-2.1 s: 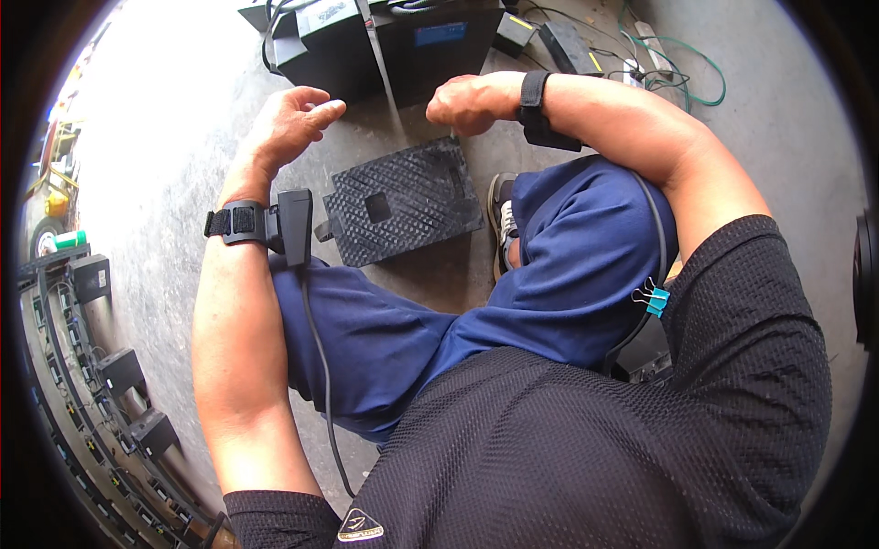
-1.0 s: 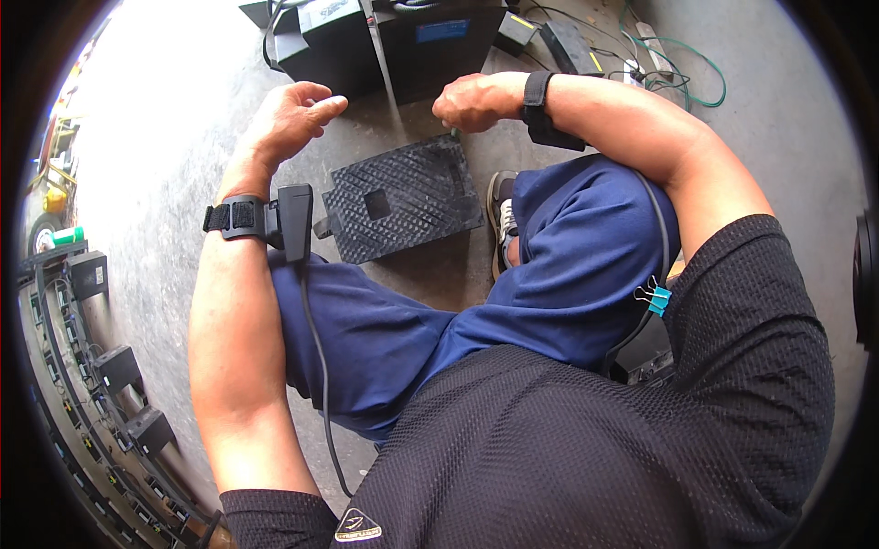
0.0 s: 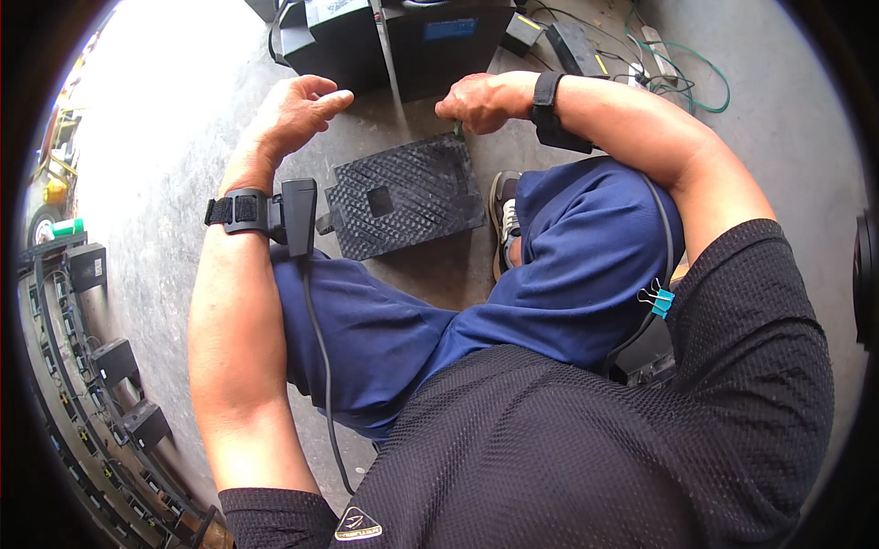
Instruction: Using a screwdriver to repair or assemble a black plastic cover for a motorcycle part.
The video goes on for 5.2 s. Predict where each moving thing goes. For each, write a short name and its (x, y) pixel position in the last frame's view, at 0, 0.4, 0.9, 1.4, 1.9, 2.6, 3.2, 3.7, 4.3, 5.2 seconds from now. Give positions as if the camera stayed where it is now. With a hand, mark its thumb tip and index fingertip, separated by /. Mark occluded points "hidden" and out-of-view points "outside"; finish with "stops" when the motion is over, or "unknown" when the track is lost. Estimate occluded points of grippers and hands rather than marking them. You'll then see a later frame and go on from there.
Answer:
small green-handled screwdriver: (459, 129) (457, 127) (458, 128) (386, 117) (329, 235) hidden hidden hidden hidden hidden
left hand: (350, 95)/(334, 92) (350, 93)/(332, 90) (348, 95)/(333, 91) (340, 93)/(324, 87) (225, 206)/(214, 178) (263, 192)/(244, 175) (322, 151)/(320, 142) (323, 183)/(314, 183) (318, 159)/(300, 145) (301, 165)/(289, 173)
right hand: (469, 121)/(458, 119) (467, 123)/(460, 119) (464, 121)/(468, 116) (384, 96)/(385, 89) (336, 226)/(323, 220) (354, 239)/(347, 245) (341, 250)/(325, 262) (332, 243)/(317, 248) (362, 202)/(352, 196) (351, 240)/(342, 252)

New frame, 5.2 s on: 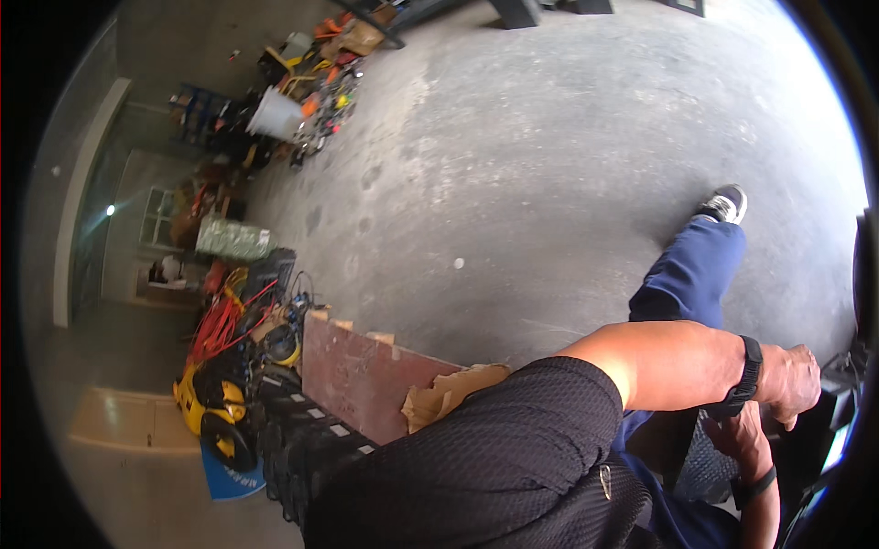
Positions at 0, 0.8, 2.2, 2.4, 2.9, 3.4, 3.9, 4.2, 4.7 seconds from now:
right hand: (718, 417)/(715, 406) (700, 403)/(692, 390) (710, 421)/(712, 393) (708, 419)/(711, 390) (711, 416)/(714, 390) (710, 421)/(712, 396) (712, 425)/(710, 400) (713, 423)/(711, 398) (709, 416)/(708, 403)

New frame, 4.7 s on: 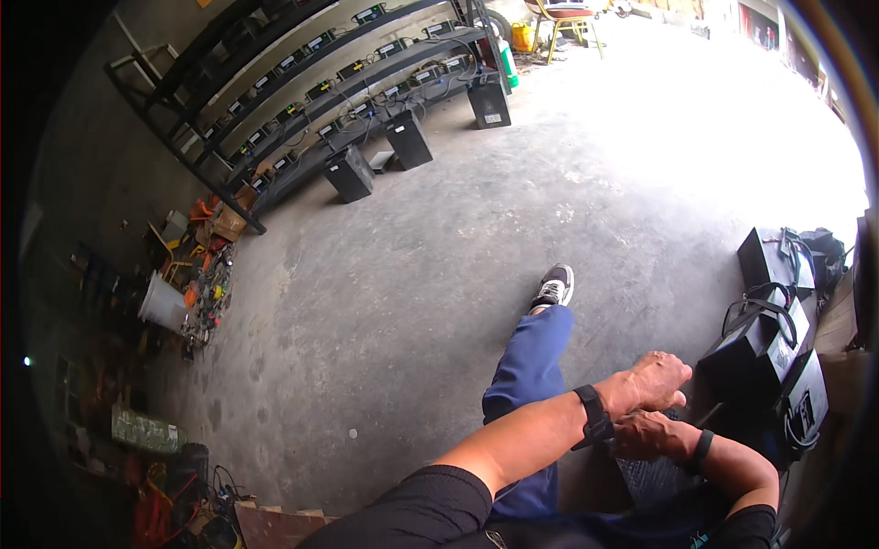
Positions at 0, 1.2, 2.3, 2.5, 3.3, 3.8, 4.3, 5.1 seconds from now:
left hand: (678, 402)/(673, 383) (677, 403)/(673, 385) (678, 401)/(673, 384) (680, 401)/(674, 384) (682, 401)/(673, 385) (688, 369)/(687, 347) (417, 471)/(402, 456) (402, 514)/(396, 509)
right hand: (619, 445)/(612, 437) (614, 445)/(611, 440) (617, 449)/(607, 438) (617, 447)/(608, 438) (617, 444)/(606, 437) (626, 442)/(617, 438) (634, 428)/(636, 415) (620, 441)/(625, 429)

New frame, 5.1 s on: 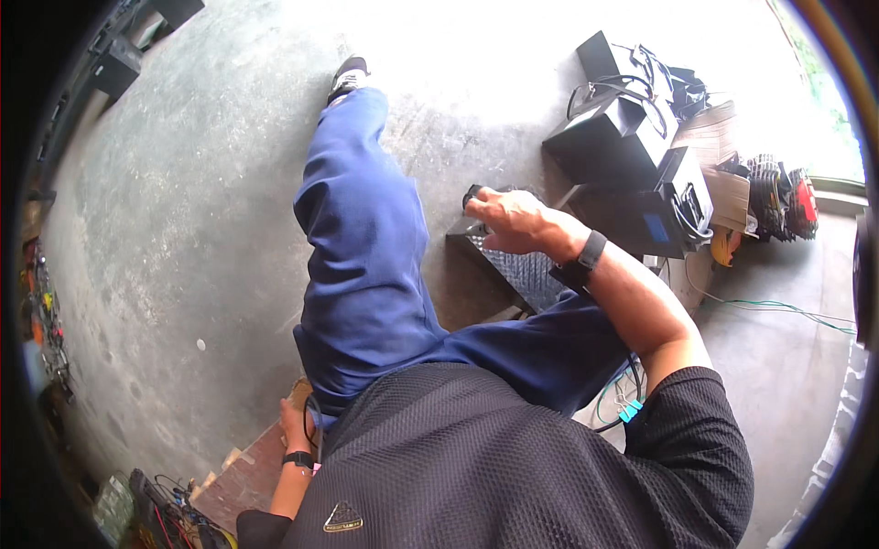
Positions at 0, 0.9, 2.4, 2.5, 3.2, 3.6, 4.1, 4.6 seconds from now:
left hand: (298, 401)/(291, 399) (294, 394)/(295, 399) (459, 127)/(428, 117) (472, 132)/(439, 118) (462, 153)/(435, 141) (459, 153)/(431, 142) (470, 152)/(443, 135) (435, 151)/(412, 130)
right hand: (482, 233)/(484, 218) (486, 233)/(485, 223) (488, 221)/(481, 212) (488, 222)/(481, 213) (501, 223)/(492, 212) (495, 224)/(487, 213) (502, 217)/(498, 212) (485, 227)/(484, 220)

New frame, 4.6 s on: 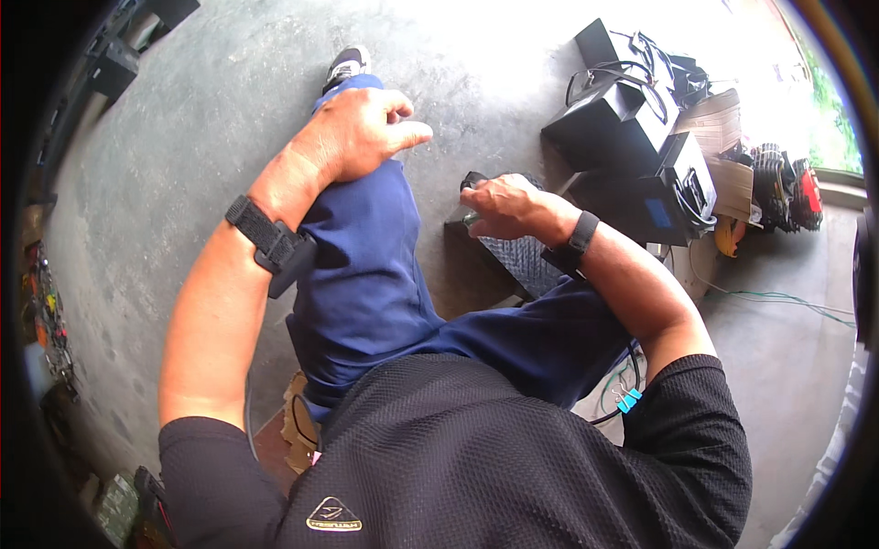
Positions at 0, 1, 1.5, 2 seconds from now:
right hand: (483, 212)/(483, 206) (480, 211)/(490, 215) (470, 222)/(478, 224) (462, 222)/(476, 226)

